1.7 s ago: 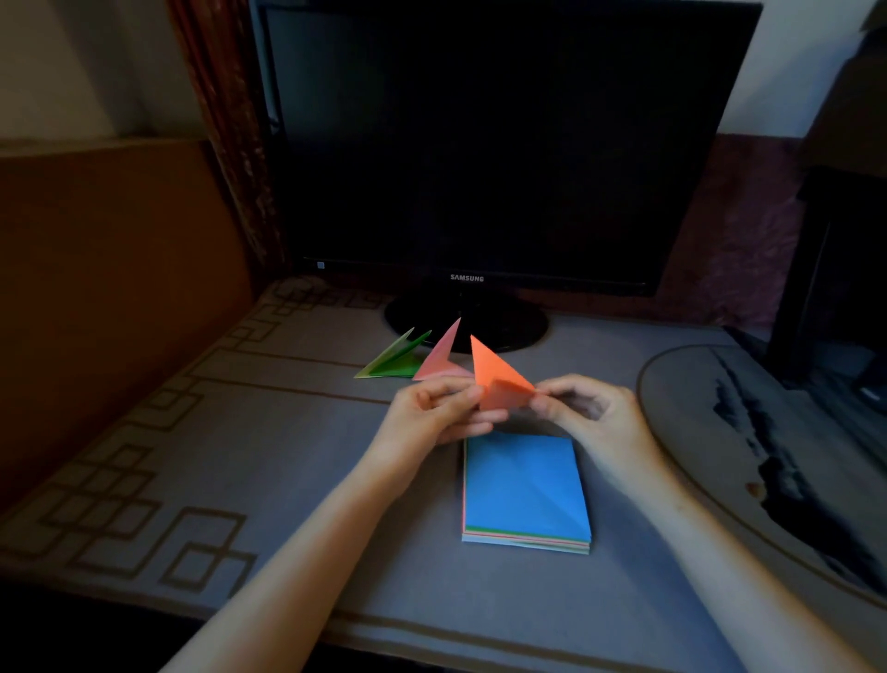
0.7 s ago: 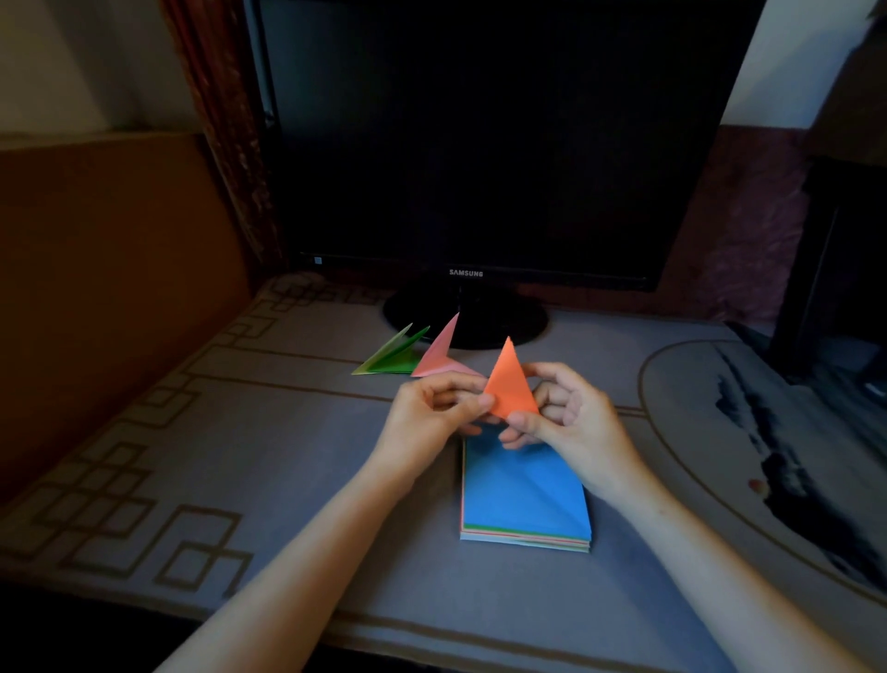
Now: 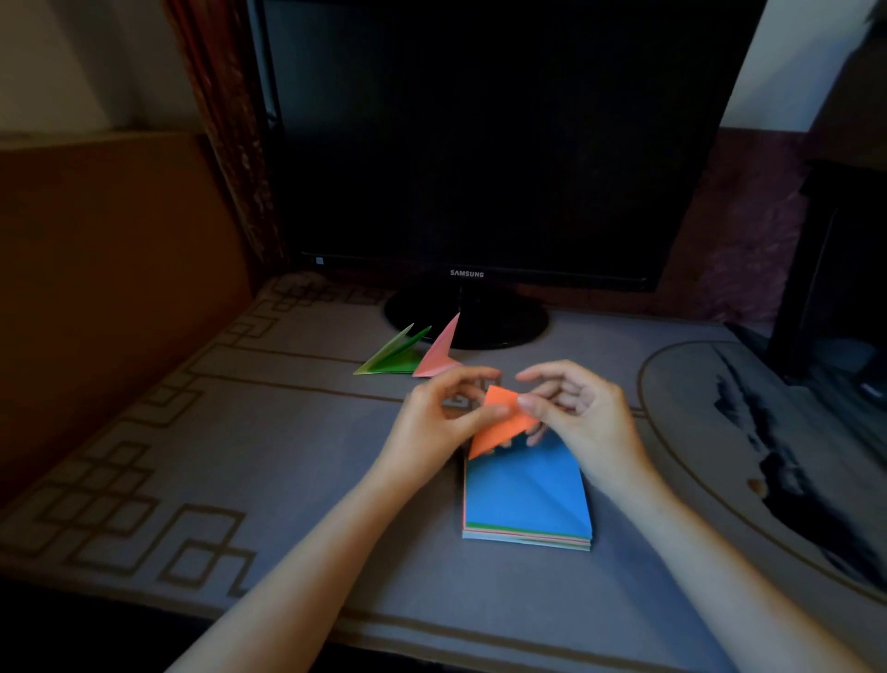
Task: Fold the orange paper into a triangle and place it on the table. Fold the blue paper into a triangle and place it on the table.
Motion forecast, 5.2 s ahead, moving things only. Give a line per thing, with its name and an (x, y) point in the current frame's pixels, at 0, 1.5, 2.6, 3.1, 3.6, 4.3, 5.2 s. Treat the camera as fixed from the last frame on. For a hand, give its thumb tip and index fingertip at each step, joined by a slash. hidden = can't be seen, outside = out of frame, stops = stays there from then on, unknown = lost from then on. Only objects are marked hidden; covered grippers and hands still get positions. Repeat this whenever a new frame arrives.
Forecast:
orange paper: (500, 420) (452, 364) (461, 357) stops
blue paper: (525, 487) (525, 487) (525, 475) (524, 440) (504, 404) (510, 397) (514, 385)
left hand: (510, 410)/(503, 376) (467, 398)/(472, 388) (489, 411)/(491, 401) (503, 423)/(500, 395) (474, 397)/(473, 381) (501, 422)/(494, 396) (479, 389)/(469, 381)
right hand: (519, 402)/(519, 381) (478, 358)/(484, 358) (512, 442)/(523, 427) (529, 403)/(545, 397) (528, 455)/(517, 402) (536, 401)/(547, 381) (530, 413)/(529, 406)

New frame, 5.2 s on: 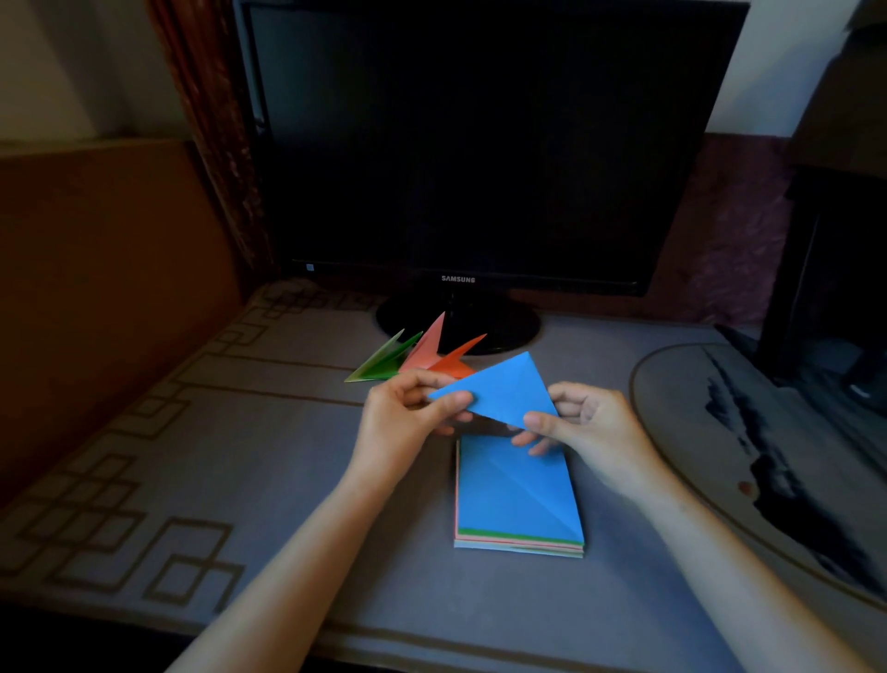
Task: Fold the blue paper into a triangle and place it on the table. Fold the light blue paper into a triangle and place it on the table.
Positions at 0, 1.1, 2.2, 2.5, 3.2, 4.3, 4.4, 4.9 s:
blue paper: (504, 391) (491, 398) (505, 395) (509, 393) (494, 430) (494, 416) (503, 396) (472, 372)
left hand: (470, 395)/(459, 388) (472, 397)/(471, 388) (495, 420)/(492, 407) (494, 415)/(491, 402) (489, 405)/(500, 384) (480, 414)/(462, 407) (460, 401)/(446, 397) (504, 455)/(482, 421)
right hand: (521, 419)/(521, 412) (526, 407)/(517, 357) (503, 422)/(515, 384) (503, 421)/(512, 409) (506, 407)/(509, 392) (517, 421)/(524, 408) (531, 398)/(535, 387) (486, 370)/(493, 371)

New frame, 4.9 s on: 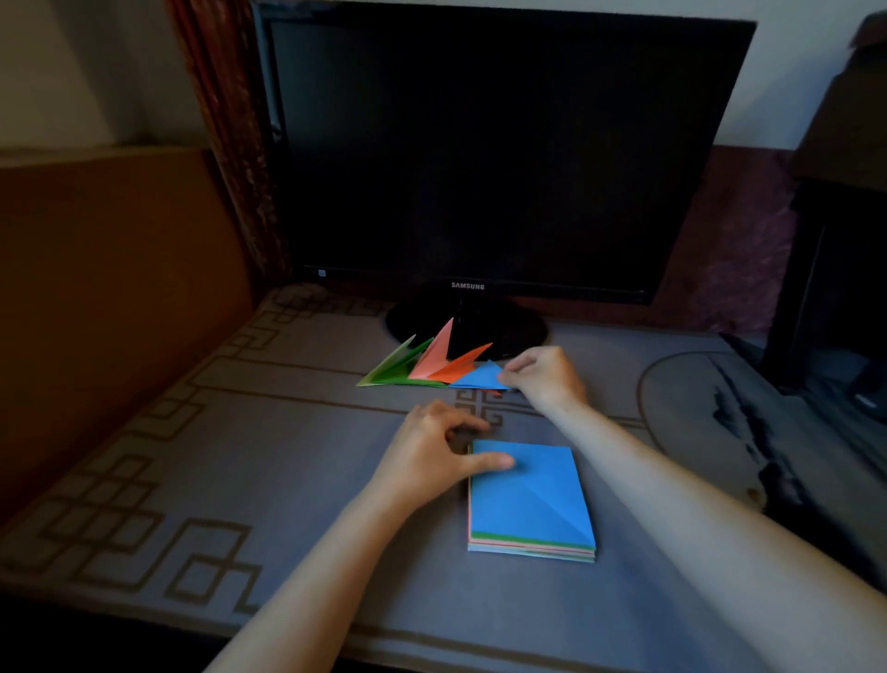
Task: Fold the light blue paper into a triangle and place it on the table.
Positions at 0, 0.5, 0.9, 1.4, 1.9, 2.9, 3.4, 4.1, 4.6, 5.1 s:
light blue paper: (529, 493) (526, 486) (521, 484) (522, 472) (527, 427) (526, 414) (538, 417) (547, 389) (508, 384) (493, 384)
purple paper: hidden hidden hidden (519, 525) (525, 498) stops
left hand: (516, 460)/(493, 427) (507, 467)/(493, 428) (507, 467)/(495, 425) (504, 455)/(495, 405) (503, 427)/(503, 399) (512, 443)/(502, 424) (513, 442)/(494, 430) (499, 398)/(490, 373) (494, 407)/(472, 373) (474, 396)/(467, 382)
right hand: (495, 376)/(502, 377) (531, 334)/(531, 360) (520, 468)/(517, 436) (534, 447)/(536, 444) (563, 408)/(555, 406) (537, 426)/(555, 387) (530, 443)/(550, 425) (545, 419)/(555, 406) (522, 430)/(536, 395) (563, 394)/(557, 369)

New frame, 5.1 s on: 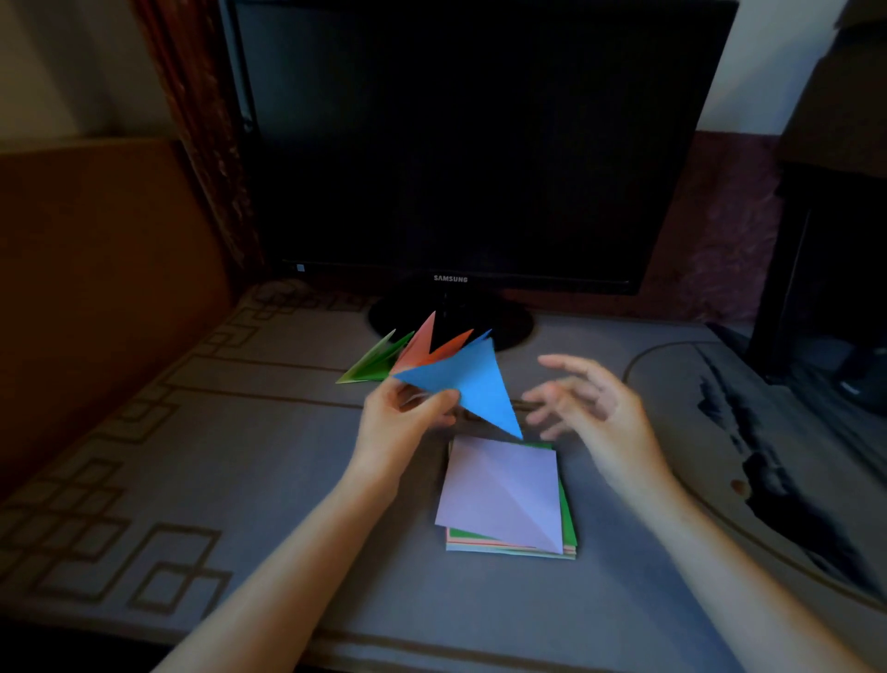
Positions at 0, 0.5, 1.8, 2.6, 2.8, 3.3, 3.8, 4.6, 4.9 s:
light blue paper: (471, 379) (493, 407) (524, 399) (517, 438) (519, 441) (529, 426) (517, 424) (532, 399) (495, 378)
left hand: (454, 392)/(447, 377) (473, 404)/(477, 391) (486, 415)/(485, 401) (491, 412)/(500, 395) (498, 417)/(494, 377) (489, 435)/(489, 414) (485, 436)/(478, 426) (455, 400)/(453, 422) (491, 450)/(476, 424)
right hand: (542, 388)/(537, 362) (515, 438)/(507, 414) (502, 429)/(506, 388) (504, 410)/(510, 406) (508, 410)/(515, 414) (524, 417)/(521, 413) (528, 416)/(526, 417) (554, 394)/(558, 398) (513, 378)/(519, 381)

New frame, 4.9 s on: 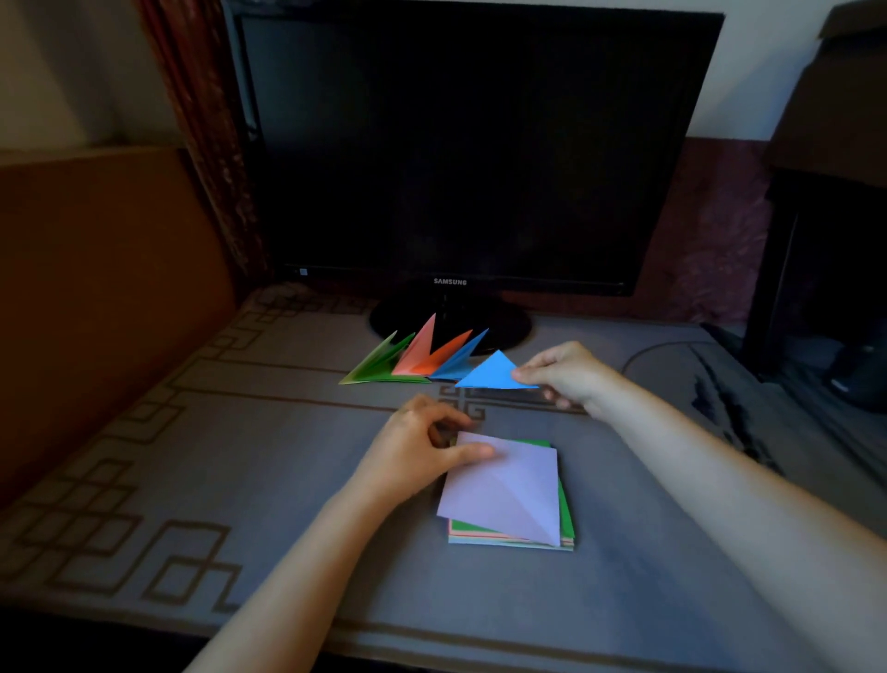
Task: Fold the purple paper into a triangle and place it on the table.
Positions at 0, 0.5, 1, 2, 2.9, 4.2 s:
purple paper: (502, 487) (497, 484) (496, 490) (492, 423) (502, 408) (505, 385)
left hand: (492, 446)/(476, 422) (492, 457)/(479, 421) (482, 446)/(481, 425) (468, 406)/(473, 396) (499, 436)/(488, 420) (492, 413)/(489, 410)
right hand: (512, 377)/(518, 381) (512, 334)/(512, 343) (500, 461)/(508, 444) (512, 461)/(499, 425) (497, 437)/(513, 419) (501, 412)/(509, 402)

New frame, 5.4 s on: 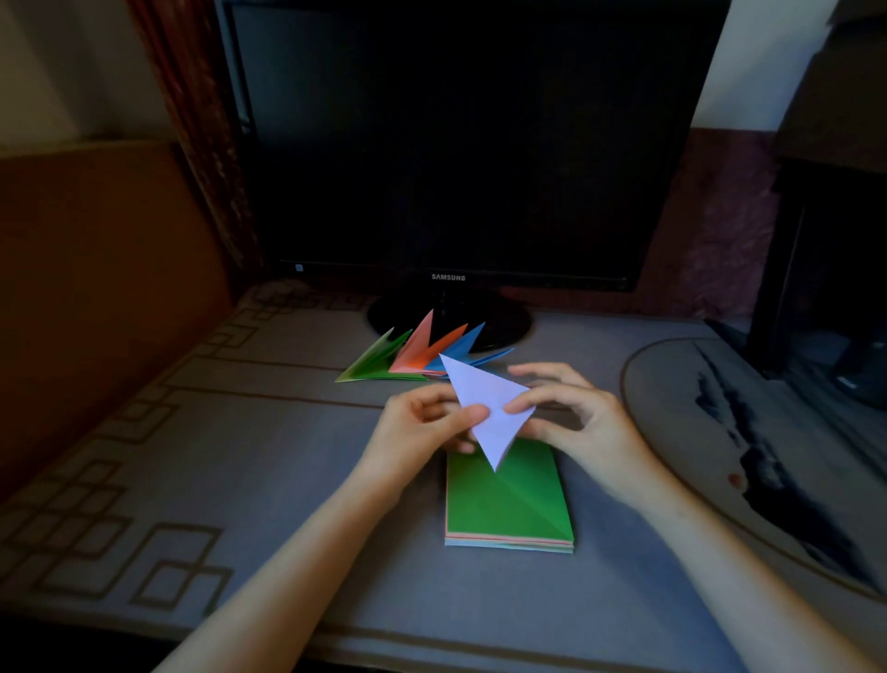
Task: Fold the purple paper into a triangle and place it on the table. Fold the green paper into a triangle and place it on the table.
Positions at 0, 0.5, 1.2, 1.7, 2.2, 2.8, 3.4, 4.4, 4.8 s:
purple paper: (489, 407) (494, 397) (498, 393) (501, 437) (495, 430) (504, 411) (494, 407) (502, 373) (502, 373)
green square paper: (507, 491) (507, 491) (507, 491) (507, 491) (507, 491) (507, 491) (507, 491) (502, 484) (502, 473)
left hand: (483, 413)/(485, 397) (495, 427)/(493, 414) (484, 409)/(487, 396) (492, 411)/(507, 396) (487, 406)/(479, 381) (490, 428)/(480, 387) (475, 417)/(469, 389) (504, 480)/(488, 423) (499, 464)/(488, 406)
right hand: (514, 430)/(507, 417) (509, 417)/(514, 421) (504, 424)/(503, 374) (492, 414)/(501, 393) (516, 409)/(508, 410) (530, 398)/(518, 394) (522, 403)/(534, 405) (525, 373)/(525, 378) (503, 438)/(510, 427)

